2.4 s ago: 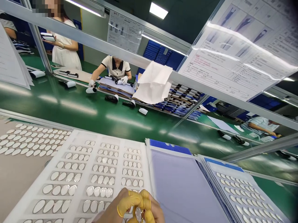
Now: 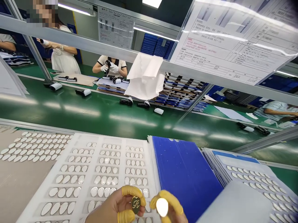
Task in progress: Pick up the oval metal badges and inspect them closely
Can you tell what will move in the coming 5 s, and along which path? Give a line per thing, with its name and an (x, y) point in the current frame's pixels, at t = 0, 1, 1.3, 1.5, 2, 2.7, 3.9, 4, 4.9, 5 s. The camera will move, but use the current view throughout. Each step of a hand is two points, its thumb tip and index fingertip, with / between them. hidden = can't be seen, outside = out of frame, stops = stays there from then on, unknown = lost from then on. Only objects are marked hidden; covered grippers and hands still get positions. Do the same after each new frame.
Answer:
oval metal badge: (136, 204) (83, 143) (82, 144) hidden hidden hidden hidden hidden hidden hidden
oval metal badge: hidden (166, 164) (164, 165) (161, 166) (159, 187) (164, 197) (159, 193) (158, 191) (165, 195) (165, 197)
left hand: (133, 217)/(139, 198) (84, 146)/(82, 144) (83, 146)/(81, 146) (81, 146)/(83, 144) (155, 187)/(153, 198) (170, 196)/(160, 202) (155, 200)/(156, 198) (152, 198)/(157, 195) (165, 192)/(162, 205) (166, 192)/(162, 205)

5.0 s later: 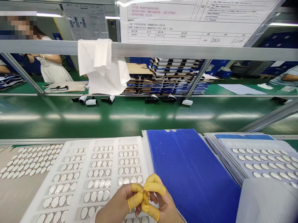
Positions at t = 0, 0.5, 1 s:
left hand: (147, 192)/(146, 205) (146, 195)/(139, 200) unknown
right hand: (145, 205)/(144, 192) (141, 196)/(144, 196) (138, 189)/(146, 198)

